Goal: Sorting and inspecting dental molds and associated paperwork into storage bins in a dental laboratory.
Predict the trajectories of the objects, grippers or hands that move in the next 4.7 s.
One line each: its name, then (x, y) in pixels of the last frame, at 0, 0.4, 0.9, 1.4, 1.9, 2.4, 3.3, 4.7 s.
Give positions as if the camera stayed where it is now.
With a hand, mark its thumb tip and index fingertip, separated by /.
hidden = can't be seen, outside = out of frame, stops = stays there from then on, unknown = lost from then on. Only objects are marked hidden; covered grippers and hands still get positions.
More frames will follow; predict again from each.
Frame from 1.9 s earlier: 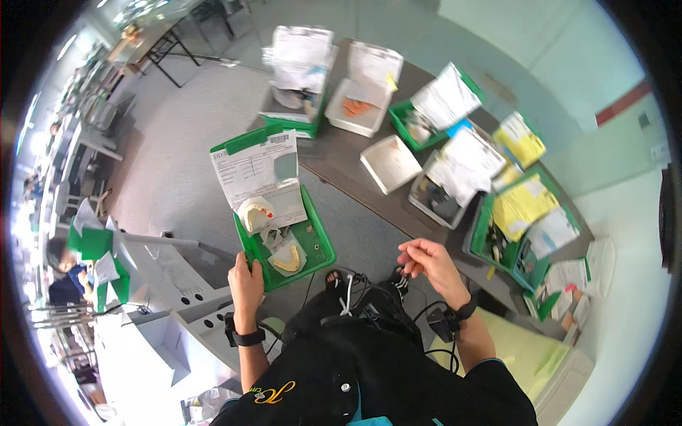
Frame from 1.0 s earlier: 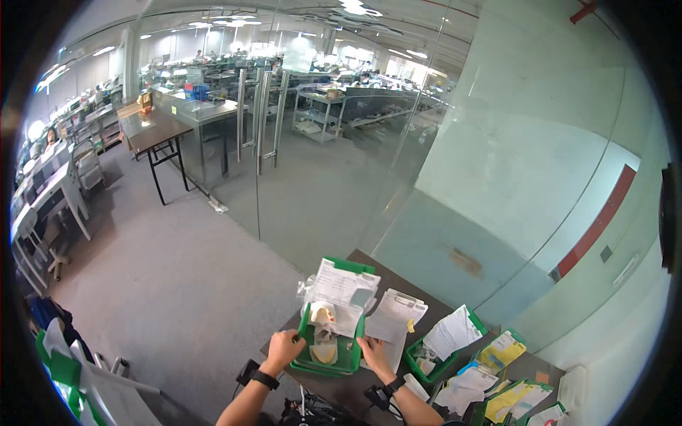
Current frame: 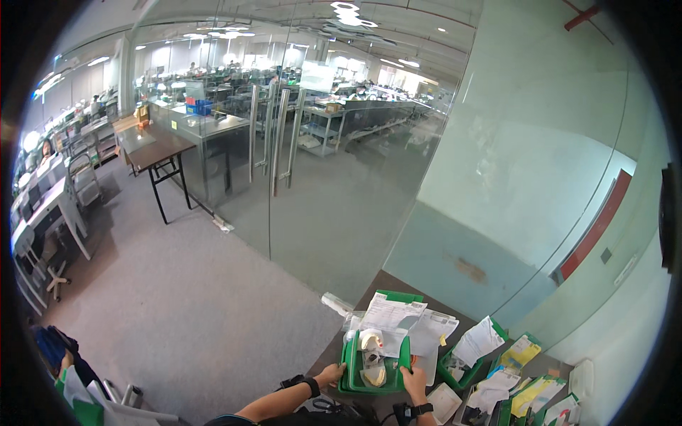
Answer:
green bin with dental molds and paperwork: (376, 357) (376, 358) (380, 353) (331, 344) (232, 314) (212, 270) (264, 253) (271, 228)
gray bin with paperwork: (351, 360) (350, 359) (352, 352) (289, 357) hidden hidden hidden (240, 226)
green bin with plastic bag and paperwork: (345, 373) (342, 370) (344, 357) (285, 367) (207, 339) hidden hidden (231, 225)
left hand: (346, 364)/(340, 374) (342, 369)/(339, 371) (338, 372)/(336, 375) (284, 379)/(284, 380) (218, 353)/(220, 353) (194, 286)/(200, 288) (249, 244)/(257, 251) (236, 250)/(240, 251)
right hand: (401, 368)/(407, 374) (400, 369)/(405, 376) (402, 368)/(405, 357) (357, 354)/(364, 361) (250, 307)/(263, 313) (257, 182)/(261, 197) (295, 133)/(301, 137) (278, 232)/(279, 234)

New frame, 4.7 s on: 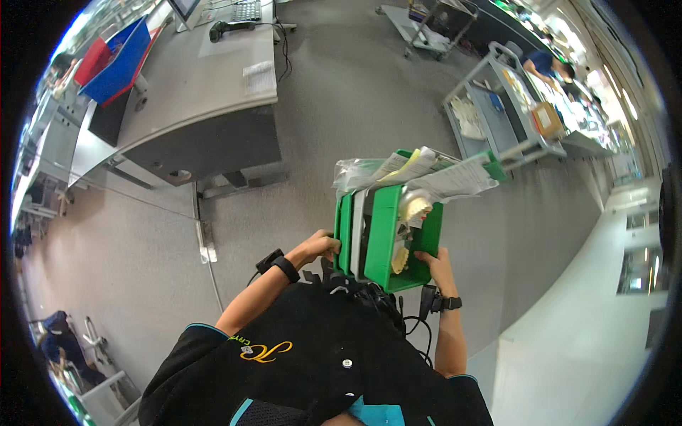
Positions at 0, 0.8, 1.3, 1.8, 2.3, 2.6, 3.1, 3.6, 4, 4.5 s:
green bin with dental molds and paperwork: (407, 234) (432, 225) (433, 202) (441, 186) (446, 113) (430, 58) outside outside outside outside
gray bin with paperwork: (360, 230) (394, 220) (404, 193) (415, 174) (423, 98) (405, 46) outside outside outside outside
green bin with plastic bag and paperwork: (344, 229) (353, 230) (343, 225) (395, 148) (437, 77) (439, 65) (440, 45) stops
left hand: (337, 247)/(342, 245) (328, 238)/(328, 241) (312, 230)/(316, 232) (363, 148)/(364, 153) (416, 90)/(410, 93) (412, 82)/(410, 89) outside outside outside outside
right hand: (419, 253)/(417, 250) (445, 244)/(445, 241) (441, 229)/(442, 227) (443, 214)/(442, 213) (452, 132)/(451, 131) (436, 70)/(436, 72) (377, 2)/(379, 6) outside outside outside

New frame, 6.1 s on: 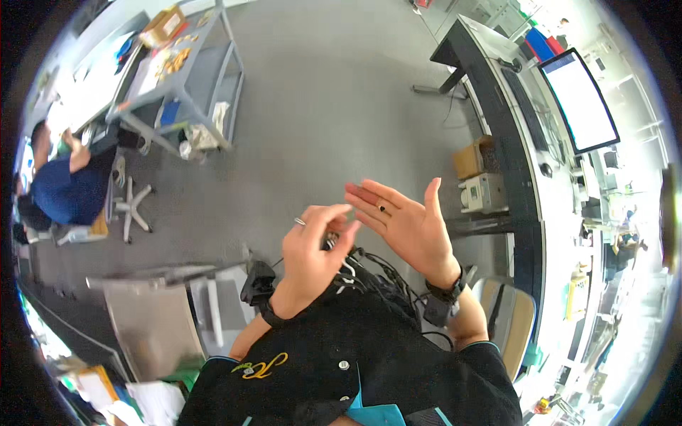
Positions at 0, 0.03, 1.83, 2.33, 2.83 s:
left hand: (352, 221)/(345, 206) (361, 200)/(354, 184) outside unknown
right hand: (439, 176)/(363, 181) (439, 157)/(365, 163) outside outside outside

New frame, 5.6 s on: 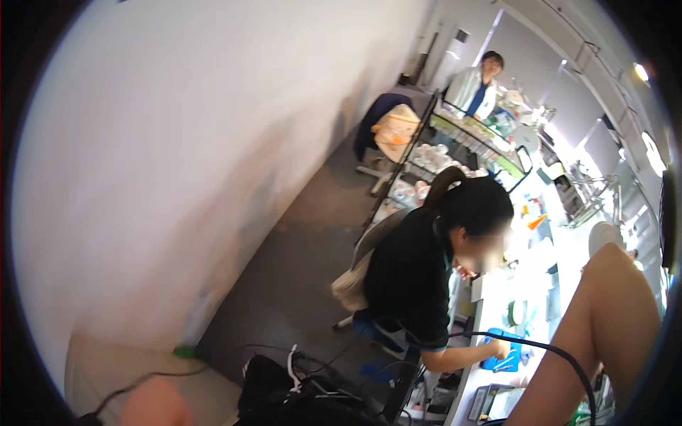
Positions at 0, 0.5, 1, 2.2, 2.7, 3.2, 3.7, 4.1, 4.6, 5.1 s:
right hand: (523, 417)/(538, 398) (429, 89)/(434, 68) (419, 36)/(420, 32) (422, 86)/(423, 90) (429, 95)/(429, 98) (427, 100)/(426, 103) (426, 95)/(426, 99) (408, 97)/(409, 101) (388, 85)/(391, 89) (390, 79)/(395, 84)

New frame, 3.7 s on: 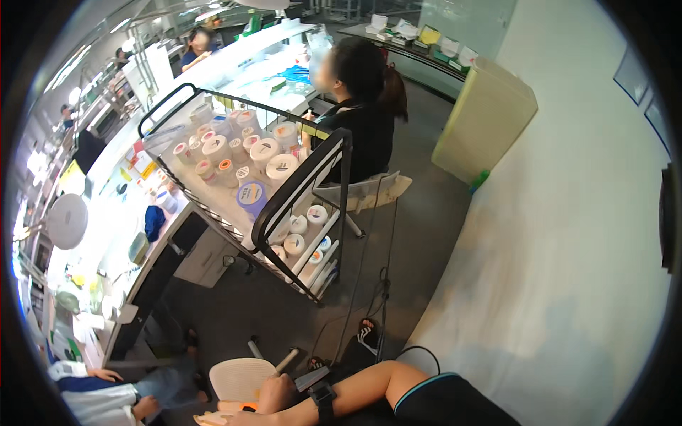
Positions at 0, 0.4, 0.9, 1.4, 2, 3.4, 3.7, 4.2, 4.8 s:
left hand: (290, 384)/(289, 382) (332, 351)/(331, 351) (489, 295)/(489, 293) (498, 288)/(501, 283) (473, 357)/(473, 356) (282, 406)/(287, 407) (270, 406)/(269, 407) (219, 414)/(225, 416) (188, 354)/(190, 353)
right hand: outside (316, 423)/(312, 415) (406, 418)/(401, 403) (420, 419)/(405, 401) (401, 425)/(388, 411) (422, 362)/(433, 359) (404, 328)/(413, 322) (400, 360)/(407, 365) (243, 327)/(248, 332)

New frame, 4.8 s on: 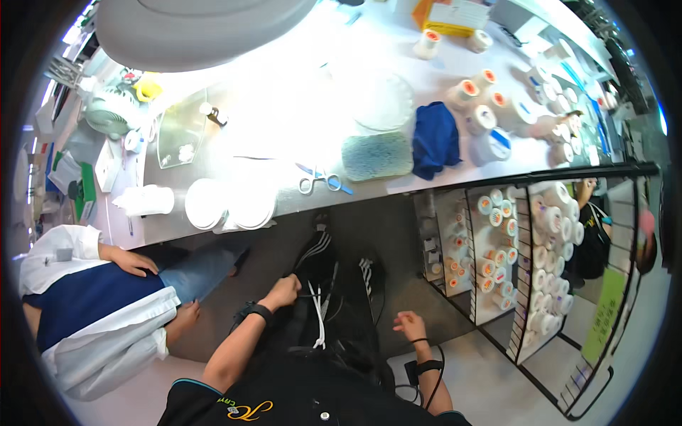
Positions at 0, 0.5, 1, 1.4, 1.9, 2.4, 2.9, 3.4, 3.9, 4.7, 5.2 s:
black cable: (320, 304) (312, 289) (301, 308) (310, 326) (359, 301) (349, 252) (359, 284) (357, 295) (361, 343) (333, 310) (352, 297)
left hand: (295, 289)/(296, 287) (290, 265)/(291, 267) (255, 304)/(255, 304) (287, 310)/(287, 309) (309, 282)/(313, 267) (189, 329)/(195, 329) (332, 325)/(331, 324) (347, 329)/(348, 328) (316, 324)/(318, 324) (337, 353)/(337, 350) (342, 344)/(342, 341)
right hand: (400, 313)/(397, 316) (415, 296)/(417, 294) (372, 363)/(374, 366) (377, 328)/(380, 331) (375, 266)/(384, 263) (366, 266)/(359, 273) (426, 342)/(416, 350) (431, 345)/(431, 344) (453, 403)/(453, 402) (345, 316)/(352, 314) (356, 309)/(356, 308)

